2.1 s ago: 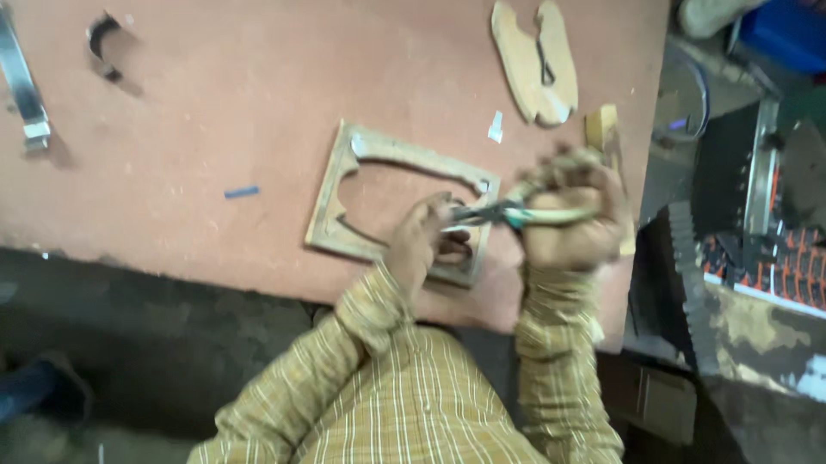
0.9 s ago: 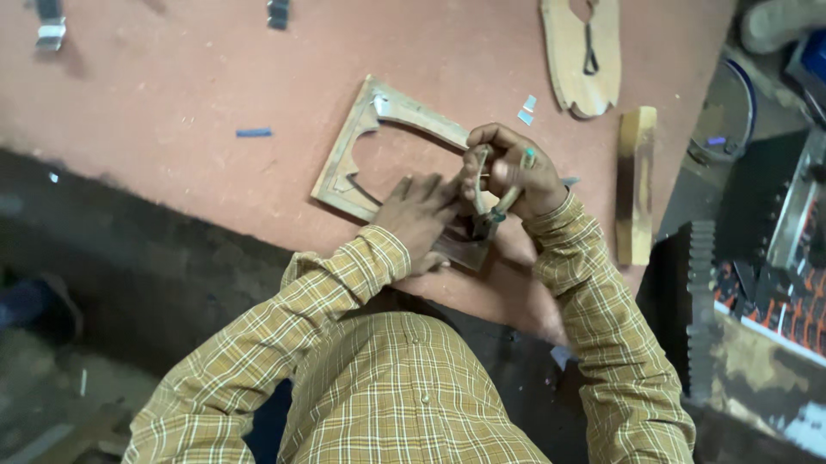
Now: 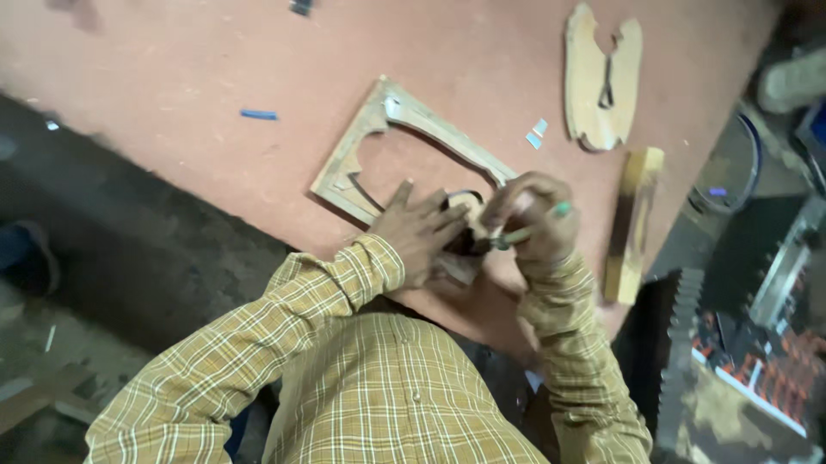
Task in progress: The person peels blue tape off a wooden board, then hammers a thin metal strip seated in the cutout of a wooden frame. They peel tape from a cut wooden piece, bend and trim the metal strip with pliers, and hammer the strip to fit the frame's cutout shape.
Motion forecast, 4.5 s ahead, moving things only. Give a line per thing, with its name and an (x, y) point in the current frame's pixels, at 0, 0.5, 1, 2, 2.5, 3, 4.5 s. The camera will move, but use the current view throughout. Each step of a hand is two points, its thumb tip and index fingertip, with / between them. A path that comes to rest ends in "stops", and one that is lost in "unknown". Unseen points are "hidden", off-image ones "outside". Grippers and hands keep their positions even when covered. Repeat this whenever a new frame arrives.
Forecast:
pliers with cream handles: (503, 235) (627, 277) (544, 286) (521, 301) (516, 314) (518, 306) (563, 235)
long dark metal strip: (369, 197) (364, 195) (436, 181) outside stops
left hand: (439, 275)/(463, 217) (422, 268)/(444, 223) (394, 183)/(394, 181) outside unknown
right hand: (499, 220)/(497, 229) (719, 283)/(741, 268) (611, 295)/(624, 290) (590, 321)/(594, 307) (571, 327)/(585, 317) (577, 296)/(580, 299) (698, 245)/(665, 206)

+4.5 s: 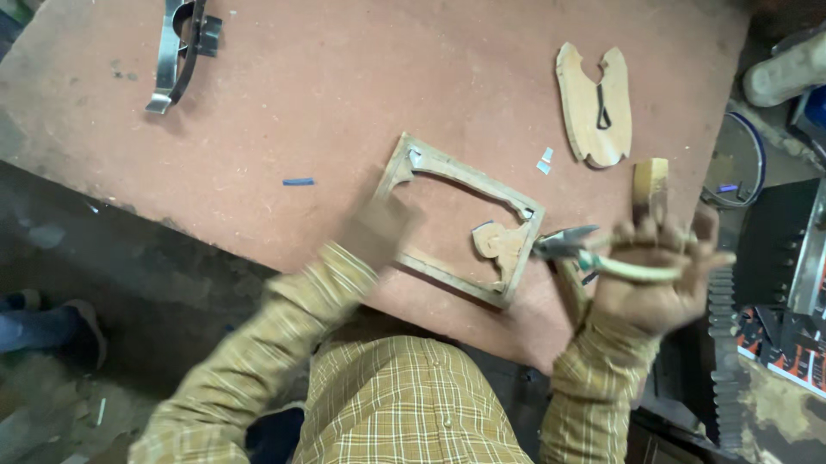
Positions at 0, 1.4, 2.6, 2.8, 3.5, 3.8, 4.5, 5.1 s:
wooden frame with shaped cutout: (454, 220) (460, 203) (504, 158) (495, 160) (449, 173) (457, 165) (447, 167) (434, 178)
left hand: (403, 208)/(409, 198) (413, 156)/(411, 149) (498, 228)/(485, 205) (493, 224)/(492, 214) (481, 285)/(477, 282) (460, 214)/(463, 203) (487, 221)/(474, 216) (166, 282)/(165, 265)
right hand: (725, 247)/(685, 215) (515, 286)/(509, 262) (591, 183)/(573, 177) (574, 195)/(565, 206) (511, 193)/(504, 192) (515, 180)/(508, 184) (499, 186)/(494, 191) (480, 213)/(480, 202)

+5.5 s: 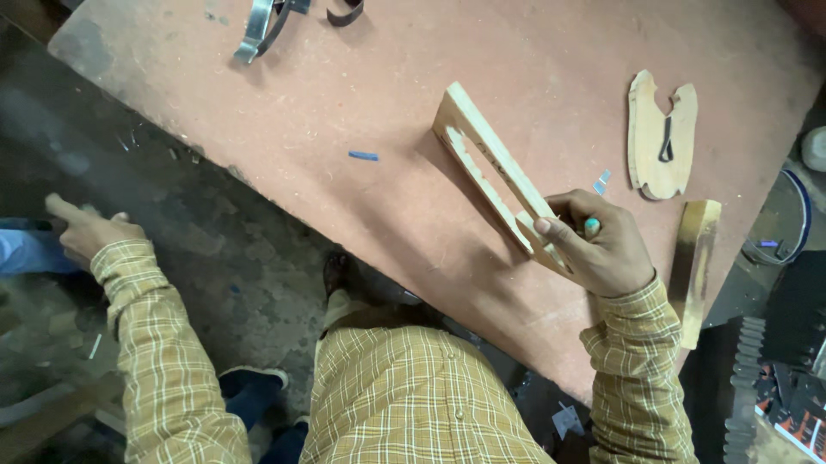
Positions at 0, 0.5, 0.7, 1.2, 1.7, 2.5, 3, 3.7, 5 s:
wooden frame with shaped cutout: (497, 178) (463, 207) (450, 225) (454, 211) (469, 200) stops
pliers with cream handles: hidden hidden (511, 322) (586, 330) (613, 294) (623, 260) (650, 262) stops
hammer with wooden handle: (618, 319) (618, 319) (618, 319) (618, 319) (618, 319) (618, 319) (698, 277) (720, 75) (705, 116)
small blue strip: (363, 156) (298, 123) hidden hidden hidden hidden hidden hidden hidden
left hand: (114, 189)/(104, 203) (318, 163)/(305, 133) (176, 159)/(126, 128) (437, 281)/(446, 244) (447, 257)/(458, 250) (508, 286)/(512, 239) (447, 241)/(463, 208) (509, 195)/(520, 147) (487, 217)/(497, 149)
right hand: (535, 223)/(541, 212) (489, 279)/(508, 252) (447, 300)/(467, 276) (625, 319)/(615, 299) (670, 284)/(664, 291) (594, 268)/(633, 252) (644, 306)/(637, 317) (616, 112)/(617, 146) (628, 132)/(631, 155)

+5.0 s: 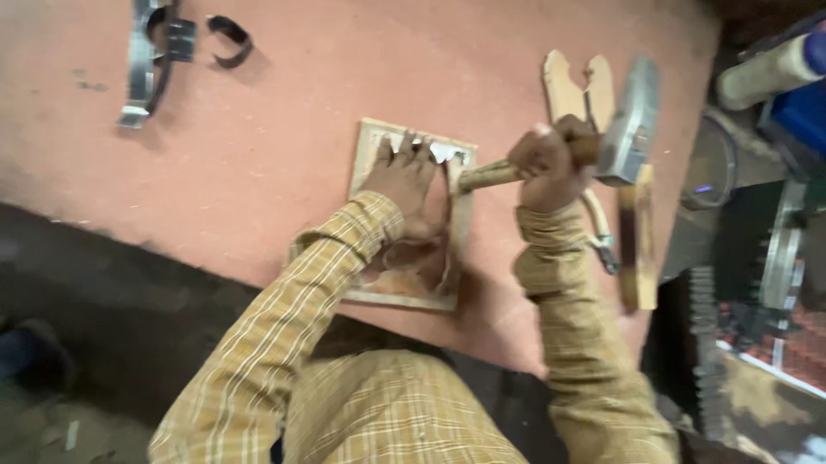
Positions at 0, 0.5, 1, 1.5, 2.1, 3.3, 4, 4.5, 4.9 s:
wooden frame with shaped cutout: (407, 214) (396, 214) (379, 221) (396, 226) (397, 223) (389, 209) stops
pliers with cream handles: (600, 236) (600, 236) (600, 236) (605, 210) (527, 301) (479, 285) (454, 297) (492, 271) (495, 262)
hammer with wooden handle: (568, 152) (615, 339) (662, 349) (628, 337) stops
left hand: (433, 227)/(428, 156) (465, 208)/(446, 158) (405, 285)/(438, 263) (447, 309)/(452, 286) (470, 294)/(462, 287) (429, 314)/(426, 284) (429, 302)/(421, 271) (428, 317)/(421, 277) (423, 318)/(415, 278)
right hand: (541, 127)/(549, 148) (569, 308)/(587, 301) (592, 279)/(606, 268) (603, 204)/(610, 179) (537, 300)/(552, 273) (550, 277)/(521, 248) (469, 273)/(458, 264) (574, 234)/(546, 227) (558, 229)/(539, 230)

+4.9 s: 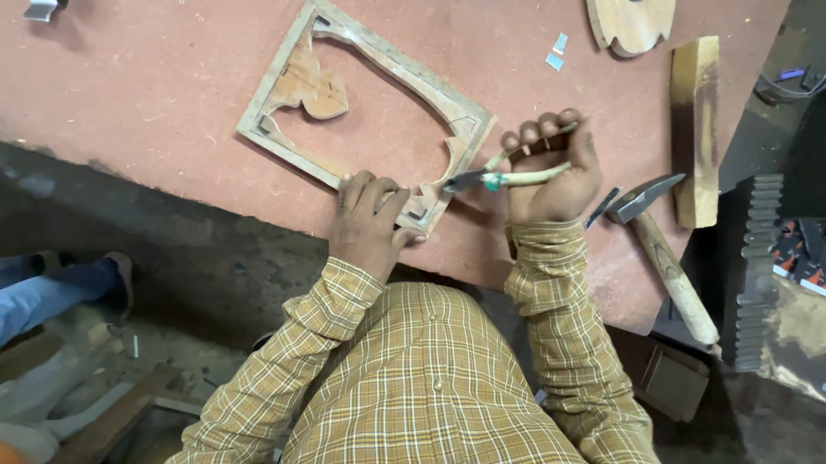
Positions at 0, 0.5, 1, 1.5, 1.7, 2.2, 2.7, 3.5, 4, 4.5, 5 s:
wooden frame with shaped cutout: (366, 119) (367, 117) (370, 121) (367, 119) (368, 119) (369, 118) (379, 113) (360, 96) (382, 119) (396, 166) (409, 175)
pliers with cream handles: (498, 173) (479, 181) (449, 208) (445, 226) (453, 204) (490, 168) (489, 162) outside outside stops
hammer with wooden handle: (665, 255) (665, 255) (665, 255) (665, 255) (665, 255) (665, 255) hidden hidden hidden (636, 242) (647, 246)
left hand: (415, 240)/(404, 195) (415, 237)/(404, 194) (410, 232)/(406, 193) (415, 227)/(408, 192) (419, 232)/(407, 188) (417, 230)/(409, 187) (413, 211)/(416, 190) (404, 168)/(407, 155) (437, 187)/(430, 186) (467, 249)/(461, 239) (483, 244)/(478, 233)
right hand: (577, 126)/(551, 127) (560, 125)/(527, 135) (488, 184)/(473, 163) (481, 223)/(474, 202) (533, 171)/(510, 151) (582, 112)/(553, 120) (531, 79)/(512, 87) outside (528, 85)/(546, 60) (598, 242)/(612, 233) (628, 244)/(638, 236)

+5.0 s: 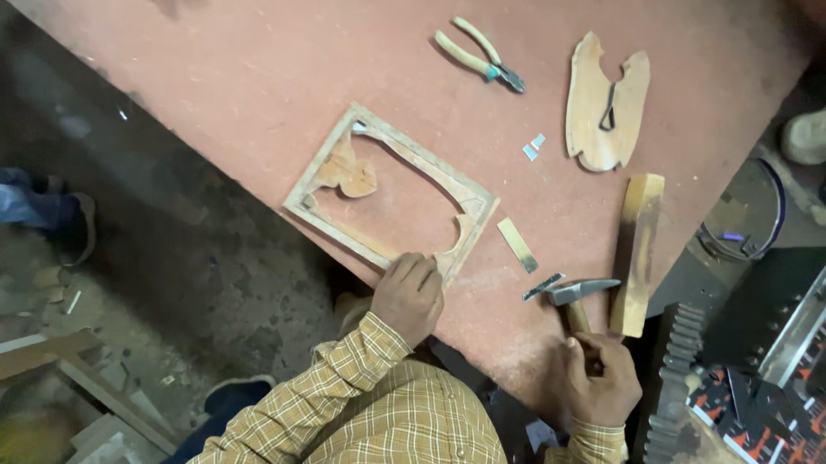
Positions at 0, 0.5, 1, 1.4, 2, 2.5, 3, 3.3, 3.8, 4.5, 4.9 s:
wooden frame with shaped cutout: (391, 204) (397, 204) (395, 202) (345, 208) (366, 200) (365, 195) (325, 189) (328, 188) (378, 202) (398, 209) (397, 210)
pliers with cream handles: (485, 62) (485, 62) (485, 62) (485, 62) (485, 62) (485, 62) (485, 62) (485, 62) (547, 159) (515, 280) (499, 284)
hammer with wooden handle: (586, 340) (586, 339) (577, 331) (594, 344) (562, 301) stops
small shiny metal offcuts: (533, 147) (533, 147) (533, 147) (533, 147) (533, 147) (537, 164) (384, 57) outside outside hidden hidden
left hand: (437, 290)/(435, 277) (378, 180)/(360, 131) (359, 147)/(333, 129) (397, 136)/(397, 124) (427, 241)/(451, 214) (323, 275)/(328, 245) (334, 282)/(346, 248) (330, 278)/(347, 235) (338, 278)/(365, 252) (440, 286)/(454, 218) (436, 292)/(450, 221)
right hand: (573, 340)/(584, 335) (580, 328)/(595, 341) (565, 313)/(580, 308) (575, 303)/(584, 299) (531, 199)/(543, 187) (534, 162)/(533, 158) (368, 52)/(375, 53) (396, 21)/outside (569, 106)/(583, 102) (610, 294)/(589, 263) (565, 277)/(558, 282)

